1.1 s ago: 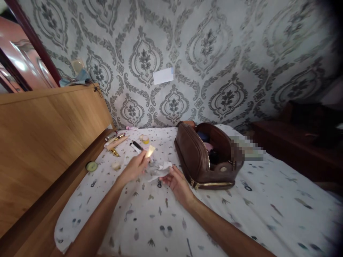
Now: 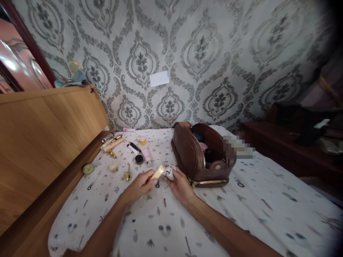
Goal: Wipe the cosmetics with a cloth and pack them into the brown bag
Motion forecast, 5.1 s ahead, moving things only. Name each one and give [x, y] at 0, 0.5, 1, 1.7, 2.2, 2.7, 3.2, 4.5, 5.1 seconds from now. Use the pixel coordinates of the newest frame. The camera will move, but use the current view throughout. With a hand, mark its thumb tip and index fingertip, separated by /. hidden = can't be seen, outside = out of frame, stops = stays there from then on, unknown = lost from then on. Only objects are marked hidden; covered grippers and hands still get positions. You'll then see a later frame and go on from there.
white cloth: [169, 173] [165, 180] [169, 178] [165, 180] [166, 180] [168, 182] stops
beige cosmetic tube: [158, 173] [156, 182] [156, 172] [153, 159] [202, 133] [213, 137] hidden [209, 139] [208, 137]
left hand: [158, 179]/[152, 185] [160, 183]/[154, 191] [150, 173]/[150, 174] [148, 159]/[145, 158] [198, 130]/[197, 130] [211, 132]/[214, 126] [214, 138]/[209, 138] [205, 135]/[217, 135] [205, 134]/[216, 136]
right hand: [169, 167]/[168, 167] [162, 174]/[160, 169] [167, 170]/[167, 169] [166, 173]/[165, 168] [166, 173]/[165, 170] stops

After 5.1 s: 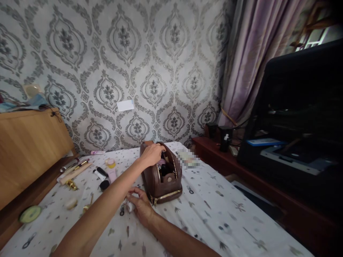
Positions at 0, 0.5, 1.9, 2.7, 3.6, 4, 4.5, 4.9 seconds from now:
white cloth: [129, 204] [127, 199] [128, 199] [123, 207] [121, 202] [119, 203] [104, 198] [114, 198]
black tube with silver cap: [102, 171] [102, 171] [98, 178] [115, 211] [124, 190] [123, 195] [115, 185] [110, 186]
left hand: [159, 151]/[167, 152] [129, 159]/[135, 156] [103, 162]/[101, 161] [123, 191]/[120, 188] [120, 200]/[127, 187] [118, 199]/[126, 192] [101, 184]/[103, 187] [118, 192]/[116, 188]
right hand: [126, 195]/[128, 192] [127, 191]/[128, 188] [127, 191]/[128, 187] [117, 202]/[116, 198] [128, 188]/[124, 189] [130, 187]/[129, 187] [128, 190]/[131, 190] [118, 201]/[124, 200]

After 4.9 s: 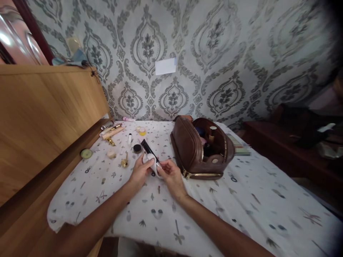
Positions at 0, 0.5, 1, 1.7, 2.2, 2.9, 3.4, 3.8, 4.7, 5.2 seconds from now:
white cloth: [151, 162] [150, 161] [136, 156] [137, 157] [151, 164] [141, 167] [143, 169] [143, 172] [145, 175] [144, 174]
black tube with silver cap: [150, 151] [149, 153] [145, 157] [146, 159] [157, 162] [151, 163] [156, 160] [202, 114] [201, 126] [198, 126]
left hand: [156, 159]/[152, 154] [154, 156]/[151, 155] [139, 146]/[137, 144] [136, 146]/[136, 144] [152, 164]/[157, 158] [147, 153]/[149, 159] [146, 150]/[149, 158] [146, 151]/[148, 157] [151, 155]/[151, 160] [152, 155]/[152, 161]
right hand: [156, 166]/[160, 167] [158, 164]/[156, 168] [151, 170]/[155, 172] [154, 170]/[155, 168] [160, 165]/[160, 165] [157, 165]/[156, 158] [171, 154]/[170, 153] [211, 102]/[215, 105] [199, 124]/[201, 123] [194, 127]/[197, 126]

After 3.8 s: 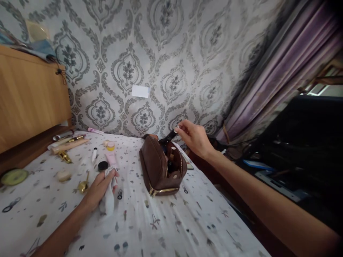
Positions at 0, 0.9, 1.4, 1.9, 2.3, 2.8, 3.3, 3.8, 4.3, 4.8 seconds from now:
white cloth: [109, 194] [112, 197] [112, 197] [113, 199] [106, 191] [85, 179] [87, 178] [89, 179] [90, 180] [105, 187]
black tube with silver cap: [169, 137] [166, 145] stops
white tube with black cap: [94, 155] [94, 155] [94, 155] [94, 155] [94, 155] [94, 155] [94, 155] [97, 156] [101, 158] [121, 179]
left hand: [116, 168]/[116, 175] [121, 172]/[119, 179] [123, 173]/[121, 179] [123, 173]/[121, 181] [112, 165]/[112, 173] [74, 152]/[79, 160] [81, 155]/[85, 160] [90, 158]/[90, 164] [100, 162]/[97, 162] [116, 184]/[115, 183]
right hand: [175, 129]/[177, 131] [164, 143]/[165, 143] [161, 145]/[162, 145] [165, 138]/[163, 140] [123, 191]/[131, 196] [112, 177]/[108, 178] [87, 168]/[87, 163] [94, 159]/[90, 158] [100, 174]/[95, 173] [133, 170]/[132, 166]

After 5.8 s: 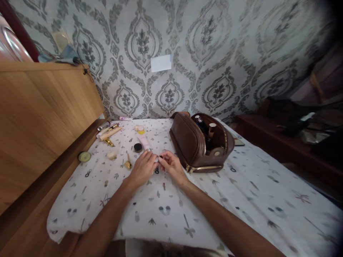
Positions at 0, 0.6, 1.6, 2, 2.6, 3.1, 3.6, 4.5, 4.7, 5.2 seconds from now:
white cloth: [154, 160] [150, 167] [156, 167] [152, 168] [151, 166] [156, 165] [156, 165] [153, 164] stops
white tube with black cap: [158, 158] [158, 156] [160, 159] [160, 157] [161, 155] [163, 158] [167, 155] [168, 153] [171, 151] [186, 145]
left hand: [157, 161]/[158, 162] [156, 160]/[155, 159] [159, 164]/[157, 161] [157, 162]/[155, 163] [154, 158]/[154, 158] [158, 162]/[160, 154] [158, 161]/[159, 155] [157, 161]/[157, 152] [155, 160]/[156, 151] [152, 161]/[156, 156]
right hand: [158, 157]/[160, 159] [166, 150]/[167, 154] [162, 154]/[165, 161] [167, 149]/[168, 153] [167, 148]/[170, 153] [166, 151]/[169, 157] [173, 148]/[170, 151] [174, 146]/[173, 151] [175, 146]/[174, 150] [198, 140]/[194, 142]

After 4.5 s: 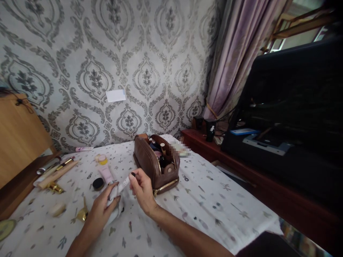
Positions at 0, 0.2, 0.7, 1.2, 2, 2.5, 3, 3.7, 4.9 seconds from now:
white cloth: [113, 201] [113, 202] [112, 201] [116, 201] [118, 204] [118, 204] [117, 208] [118, 203] [108, 195]
white tube with black cap: [125, 183] [125, 182] [137, 173] [168, 144] [168, 152] [166, 152] [165, 152] stops
left hand: [117, 195]/[118, 184] [116, 195]/[117, 182] [113, 196]/[118, 188] [114, 198]/[120, 190] [114, 203]/[122, 191] [112, 206]/[124, 193] [113, 206]/[123, 195] [114, 205]/[122, 198] [105, 198]/[109, 187]
right hand: [130, 174]/[131, 179] [131, 174]/[132, 178] [146, 165]/[145, 167] [166, 137]/[169, 138] [163, 152]/[165, 150] [162, 151]/[165, 150] [163, 152]/[165, 149] [158, 147]/[160, 149] [113, 188]/[115, 195]

